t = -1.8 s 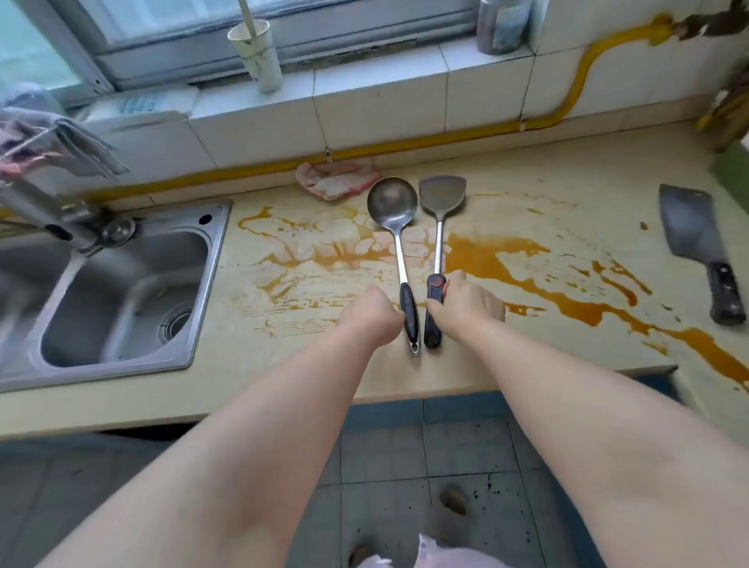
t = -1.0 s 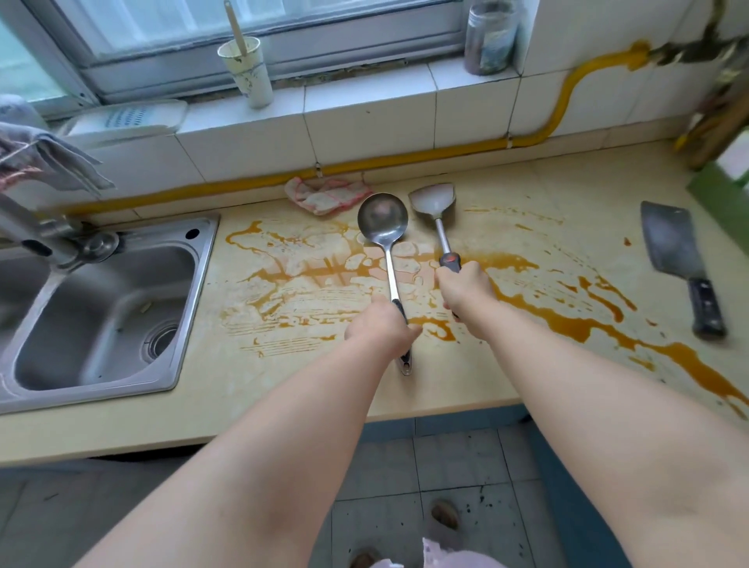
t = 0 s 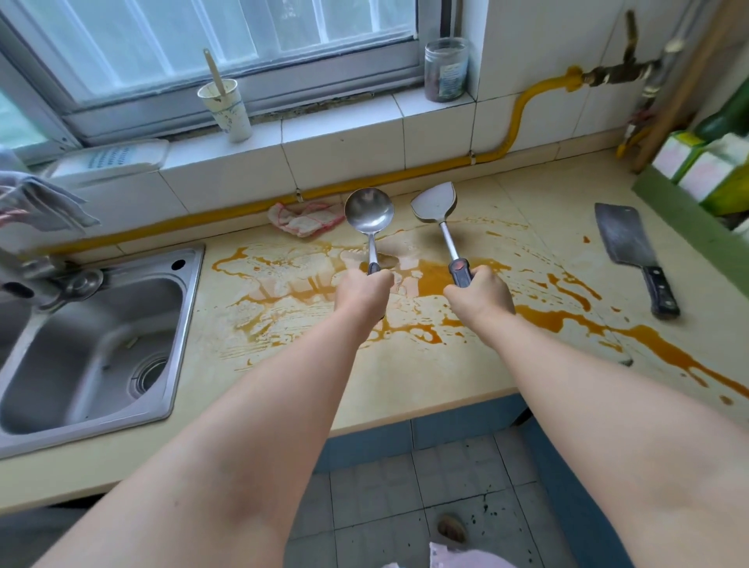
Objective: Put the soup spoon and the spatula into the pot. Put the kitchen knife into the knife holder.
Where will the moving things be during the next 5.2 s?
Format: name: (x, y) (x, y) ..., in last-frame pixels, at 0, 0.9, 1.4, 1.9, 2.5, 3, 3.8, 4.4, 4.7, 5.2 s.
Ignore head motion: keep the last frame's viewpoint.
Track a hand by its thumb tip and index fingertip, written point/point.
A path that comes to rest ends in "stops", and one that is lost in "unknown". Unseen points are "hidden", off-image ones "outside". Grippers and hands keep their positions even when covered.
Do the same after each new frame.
steel soup ladle with black handle: (372, 240) (734, 362) hidden hidden hidden hidden hidden hidden hidden hidden
steel spatula with black handle: (446, 232) outside hidden hidden hidden hidden hidden hidden hidden hidden
cleaver with black handle: (635, 253) (635, 253) (635, 253) (635, 253) (635, 253) (635, 253) (635, 253) (635, 253) (633, 243) (646, 222)
left hand: (387, 283)/(383, 288) (662, 455)/(641, 444) unknown
right hand: (452, 282)/(466, 282) outside unknown

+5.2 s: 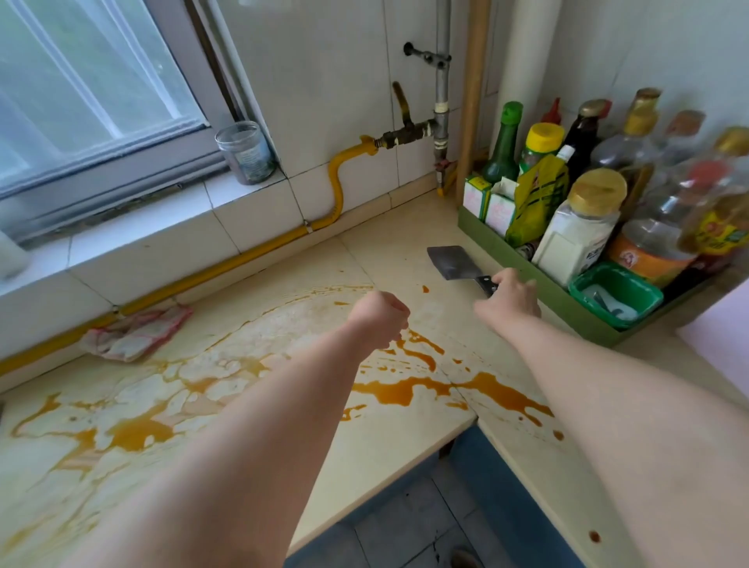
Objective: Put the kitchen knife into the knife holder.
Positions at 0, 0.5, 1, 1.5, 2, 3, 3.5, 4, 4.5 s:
cleaver with black handle: (463, 268) (453, 278) (496, 280) outside outside outside outside outside hidden
left hand: (399, 310)/(408, 316) (367, 291)/(385, 290) (452, 239)/(477, 232) (643, 155)/(666, 150) outside outside outside outside outside
right hand: (487, 302)/(497, 281) (461, 269)/(472, 254) (523, 213)/(551, 190) outside outside outside outside outside outside

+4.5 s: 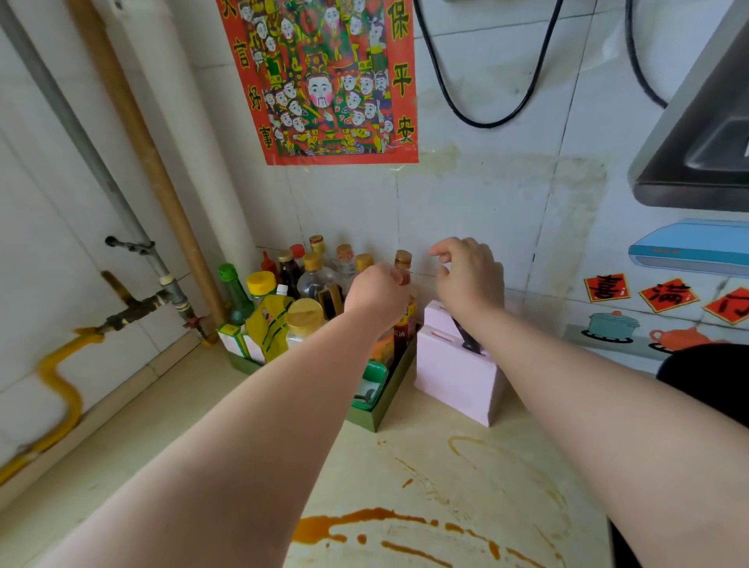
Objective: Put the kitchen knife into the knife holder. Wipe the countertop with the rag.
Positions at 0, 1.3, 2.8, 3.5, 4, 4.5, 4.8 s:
right hand: (449, 263)/(434, 248) outside outside unknown

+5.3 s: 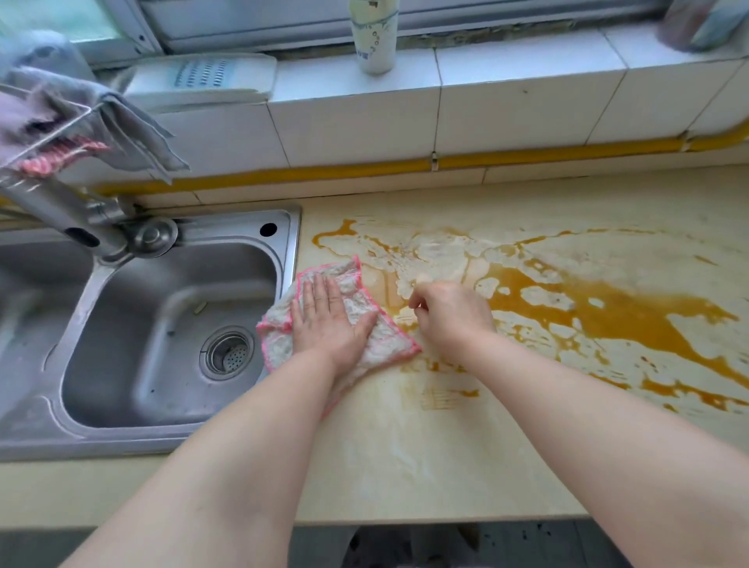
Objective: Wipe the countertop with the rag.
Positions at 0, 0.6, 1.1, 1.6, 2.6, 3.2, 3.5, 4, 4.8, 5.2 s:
white rag with pink edging: (335, 326) (365, 262) (400, 278) (394, 272) (541, 309) (560, 349) (481, 309) (467, 319) (374, 335) (450, 380)
left hand: (371, 307)/(326, 274) (407, 247)/(381, 213) (367, 242)/(368, 202) (324, 251)/(322, 241) (385, 285)/(376, 264) (385, 329)/(388, 301) (408, 294)/(406, 270) (331, 299)/(343, 277) (318, 287)/(323, 253) (364, 335)/(374, 322)
right hand: (423, 301)/(409, 300) (467, 273)/(452, 261) (416, 263)/(418, 239) (347, 260)/(360, 230) (494, 289)/(515, 259) (515, 330)/(532, 305) (513, 301)/(499, 263) (466, 313)/(477, 274) (337, 334)/(351, 296) (431, 381)/(441, 338)

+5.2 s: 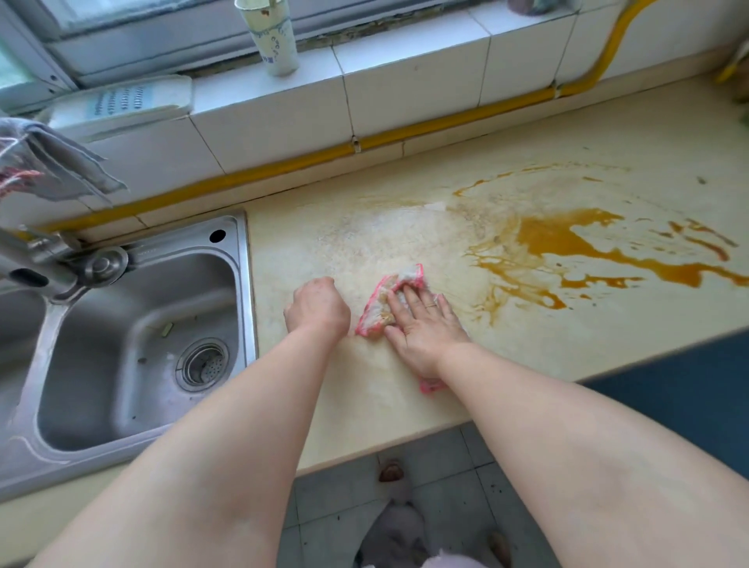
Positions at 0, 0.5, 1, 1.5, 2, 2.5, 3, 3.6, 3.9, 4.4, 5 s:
white rag with pink edging: (404, 319) (443, 320) (359, 364) (471, 353) (464, 331) (378, 258) (392, 211) (524, 211) (571, 235) (572, 278) (514, 268)
left hand: (320, 298)/(329, 288) (310, 300)/(318, 289) (295, 318)/(297, 297) (375, 334)/(374, 305) (440, 314)/(423, 288) (362, 243)/(338, 225) (418, 194)/(397, 176) (563, 203)/(550, 179) (618, 229)/(601, 203) (618, 284)/(604, 251) (508, 229)/(503, 218)
right hand: (387, 322)/(390, 287) (420, 325)/(428, 285) (351, 377)/(333, 340) (488, 368)/(455, 319) (454, 295)/(457, 251) (498, 218)/(475, 196) (569, 201)/(543, 186) (672, 235)/(638, 214) (720, 252)/(681, 235) (703, 258)/(664, 239) (655, 257)/(613, 233)

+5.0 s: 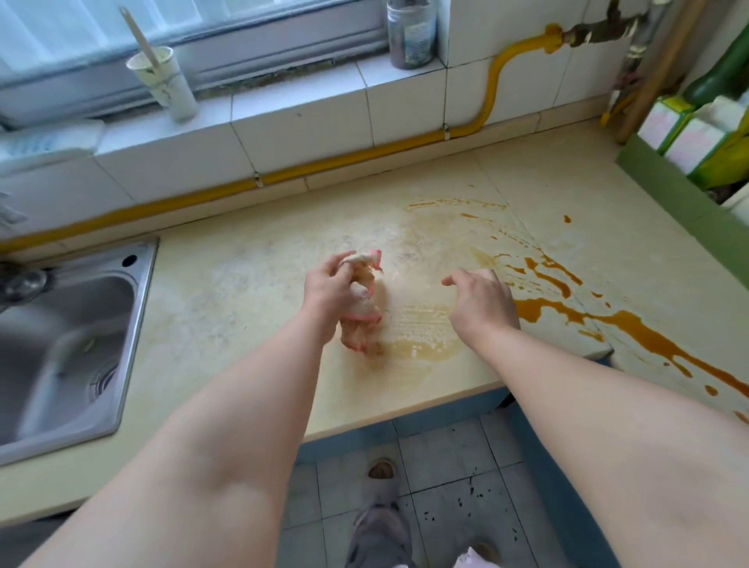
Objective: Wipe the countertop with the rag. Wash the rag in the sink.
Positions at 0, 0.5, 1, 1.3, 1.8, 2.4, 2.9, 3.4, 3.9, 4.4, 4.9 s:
white rag with pink edging: (360, 301) (376, 298) (462, 325) (375, 348) (305, 345) outside outside outside outside outside outside
left hand: (350, 264)/(354, 254) (393, 305)/(371, 273) (480, 346)/(467, 303) (391, 357)/(368, 320) (321, 355)/(299, 322) outside outside outside outside outside outside
right hand: (476, 294)/(449, 270) (506, 295)/(480, 272) (534, 329)/(510, 304) (493, 331)/(462, 308) (469, 339)/(439, 321) (97, 404)/(81, 386) outside outside outside outside outside

